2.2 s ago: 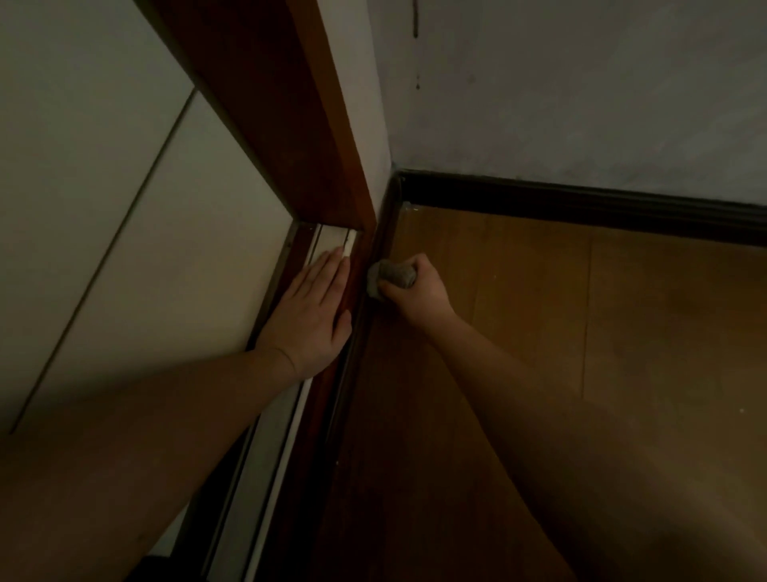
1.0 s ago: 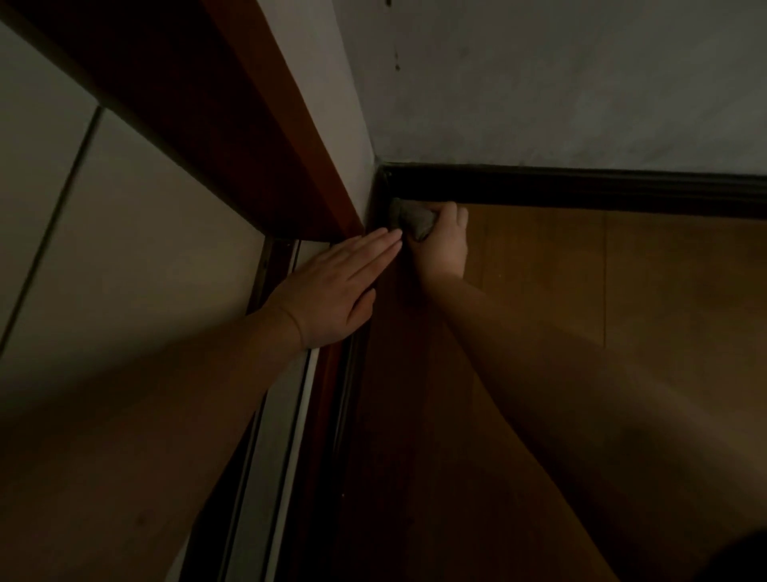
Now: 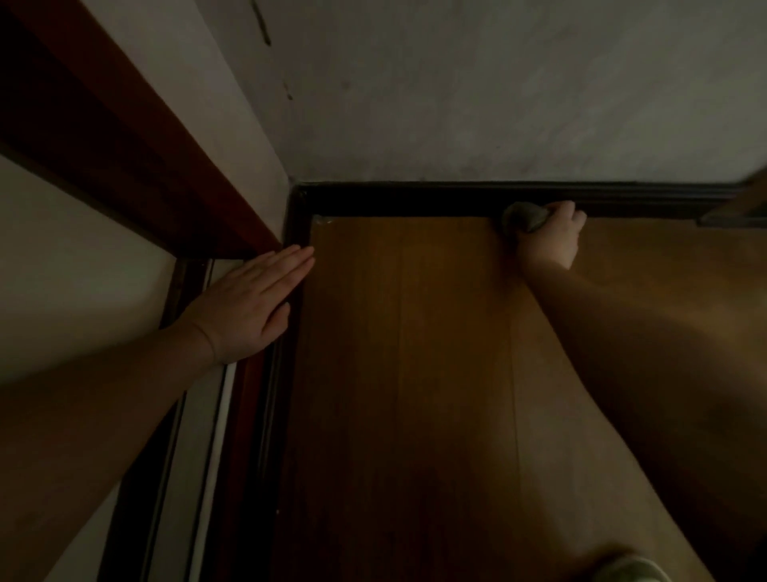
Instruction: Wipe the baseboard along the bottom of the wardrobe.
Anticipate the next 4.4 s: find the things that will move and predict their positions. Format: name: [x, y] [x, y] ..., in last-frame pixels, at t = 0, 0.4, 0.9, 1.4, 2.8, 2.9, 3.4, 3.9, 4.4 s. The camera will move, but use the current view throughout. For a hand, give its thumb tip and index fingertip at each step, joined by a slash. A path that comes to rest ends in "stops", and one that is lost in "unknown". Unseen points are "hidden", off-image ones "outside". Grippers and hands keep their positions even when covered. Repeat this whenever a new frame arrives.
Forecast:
gray folded cleaning cloth: [525, 217] [510, 229] [334, 215] [430, 212] [331, 187] [358, 188] [508, 187] [466, 193] [601, 213]
left hand: [291, 303]/[310, 257] [301, 313]/[324, 279] [297, 314]/[308, 297] stops
right hand: [524, 227]/[547, 213] [497, 240]/[527, 226] [333, 225]/[354, 209] [427, 223]/[447, 210] [322, 190]/[352, 186] [348, 193]/[378, 188] [499, 194]/[533, 187] [453, 200]/[482, 191] [591, 222]/[627, 214]

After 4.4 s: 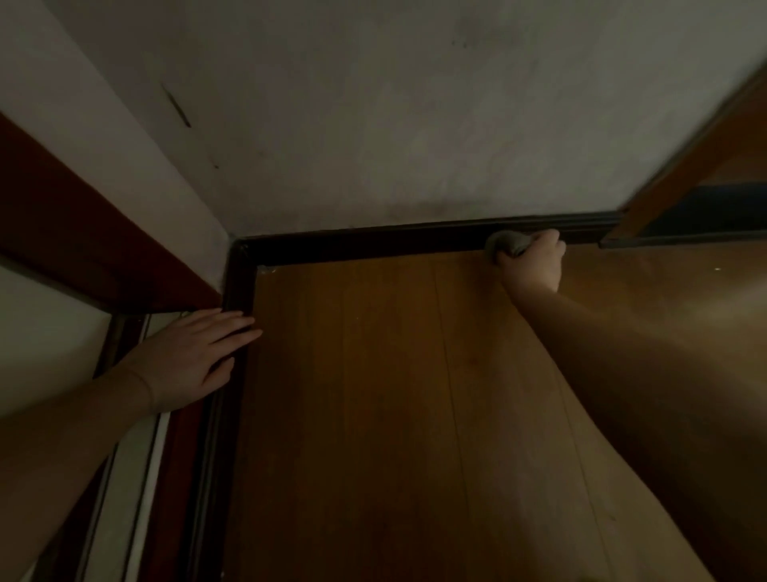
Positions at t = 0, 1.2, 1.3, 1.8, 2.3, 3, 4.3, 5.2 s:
gray folded cleaning cloth: [508, 242] [464, 257] [461, 251] [545, 250] [588, 245] [452, 249] [485, 221] [619, 220]
left hand: [235, 360]/[251, 336] [445, 336]/[437, 298] stops
right hand: [501, 251]/[530, 242] [456, 262]/[477, 254] [452, 258]/[474, 248] [534, 257]/[558, 246] [578, 253]/[606, 243] [446, 257]/[468, 244] [478, 225]/[500, 223] [606, 223]/[637, 226]

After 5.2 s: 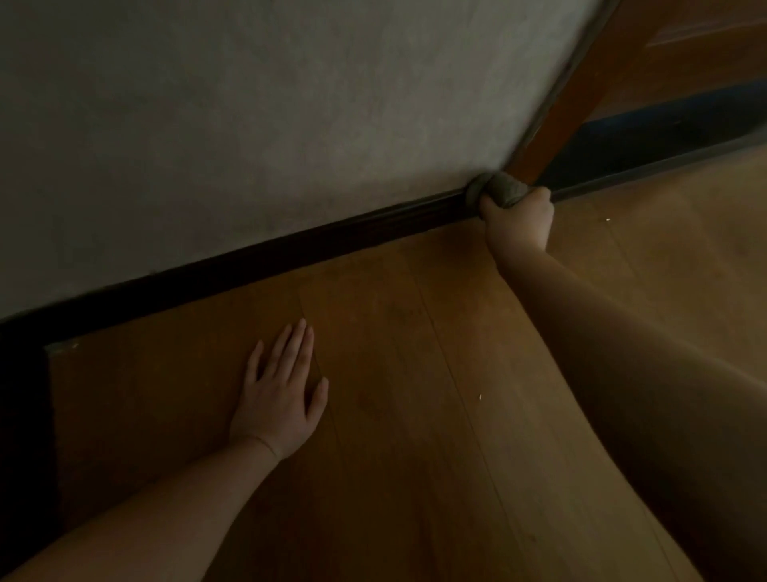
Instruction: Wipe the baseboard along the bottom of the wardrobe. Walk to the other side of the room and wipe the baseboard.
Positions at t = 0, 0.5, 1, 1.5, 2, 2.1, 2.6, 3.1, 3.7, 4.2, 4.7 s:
gray folded cleaning cloth: [497, 190] [339, 242] [462, 219] [449, 328] [374, 462] [376, 466] [374, 458] outside hidden hidden hidden
left hand: [326, 376]/[306, 331] [324, 375]/[306, 332] [324, 376]/[307, 328] [324, 377]/[304, 327] [324, 375]/[307, 327] [323, 378]/[306, 329] [322, 374]/[303, 329] outside unknown
right hand: [484, 196]/[519, 193] [329, 255]/[360, 243] [452, 230]/[482, 210] [432, 332]/[465, 328] [370, 482]/[393, 438] [370, 485]/[394, 442] [373, 479]/[393, 437] outside unknown

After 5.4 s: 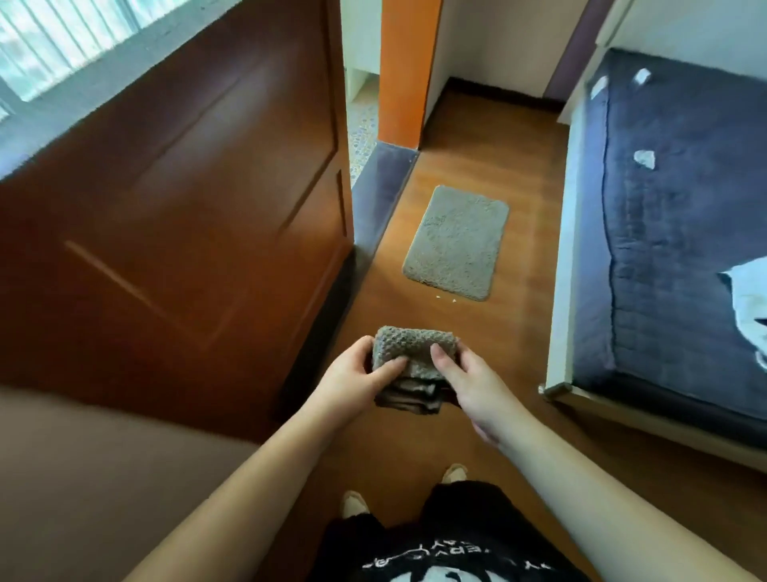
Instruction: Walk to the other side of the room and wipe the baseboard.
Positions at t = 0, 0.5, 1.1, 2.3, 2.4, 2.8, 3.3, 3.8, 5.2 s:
gray folded cleaning cloth: [415, 364] [510, 283] [526, 204] [568, 88] [572, 78] [552, 49] [545, 25] [596, 13] outside
left hand: [409, 358]/[398, 348] [489, 279]/[467, 276] [505, 191]/[510, 197] [558, 80]/[557, 81] [559, 71]/[559, 71] [529, 61]/[545, 44] [533, 22]/[538, 23] [587, 20]/[581, 18] outside
right hand: [428, 342]/[424, 337] [536, 267]/[517, 276] [516, 216]/[525, 201] [575, 94]/[573, 85] [577, 84]/[576, 74] [564, 43]/[559, 39] [547, 22]/[547, 28] [605, 0]/[601, 13] outside

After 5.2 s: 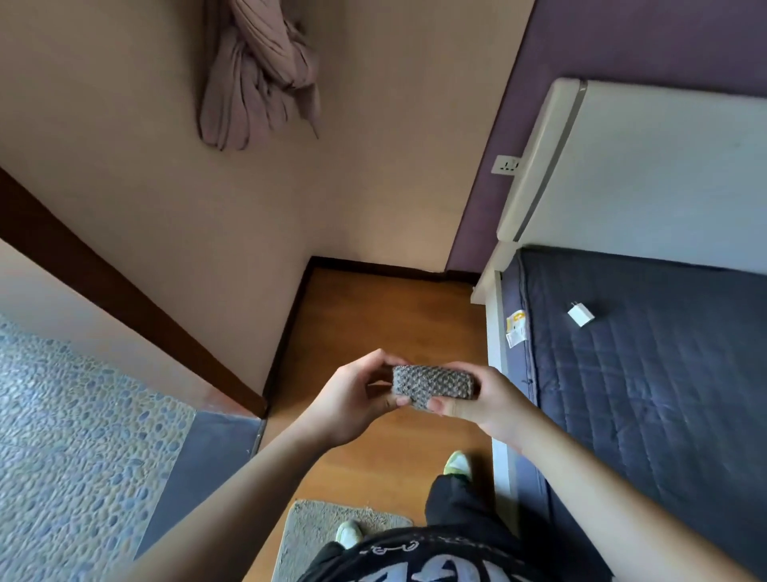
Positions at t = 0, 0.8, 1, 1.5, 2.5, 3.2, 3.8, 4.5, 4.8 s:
gray folded cleaning cloth: [433, 384] [431, 246] [389, 246] [357, 222] [319, 221] [325, 279] [321, 270] [315, 273] [306, 298]
left hand: [406, 397]/[403, 370] [422, 253]/[410, 237] [383, 258]/[369, 242] [349, 233]/[341, 218] [300, 249]/[287, 246] [328, 319]/[307, 312] [340, 332]/[313, 328] [338, 333]/[313, 329] [335, 349]/[308, 354]
right hand: [423, 405]/[427, 376] [436, 262]/[431, 249] [395, 259]/[389, 245] [362, 229]/[352, 220] [322, 225]/[315, 220] [325, 282]/[322, 275] [321, 273]/[323, 271] [315, 276]/[318, 269] [306, 302]/[307, 296]

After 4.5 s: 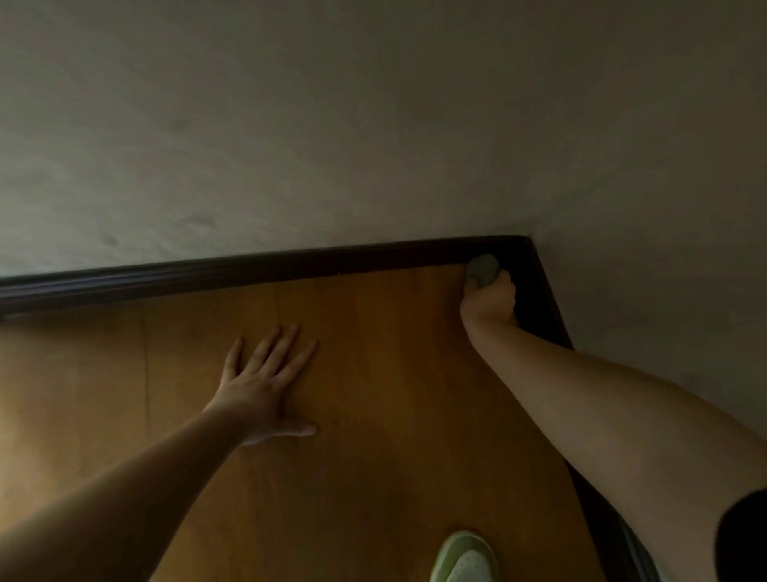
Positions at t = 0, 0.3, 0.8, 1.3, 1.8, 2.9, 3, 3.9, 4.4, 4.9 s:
gray folded cleaning cloth: [482, 269] [398, 277] [316, 295] [533, 245] [414, 249] [364, 276] [347, 277] [324, 299] [361, 281] [191, 306]
left hand: [318, 430]/[311, 338] [253, 452]/[221, 360] [237, 467]/[197, 363] [242, 456]/[219, 364] [241, 452]/[219, 354] [170, 466]/[117, 377] [172, 466]/[112, 374] [67, 435]/[89, 345] [54, 511]/[49, 382] [28, 536]/[17, 394]
right hand: [473, 274]/[495, 271] [385, 283]/[408, 276] [314, 309]/[327, 287] [520, 251]/[543, 251] [399, 253]/[425, 249] [345, 283]/[384, 282] [325, 282]/[365, 284] [306, 305]/[338, 285] [348, 293]/[382, 280] [175, 321]/[206, 295]

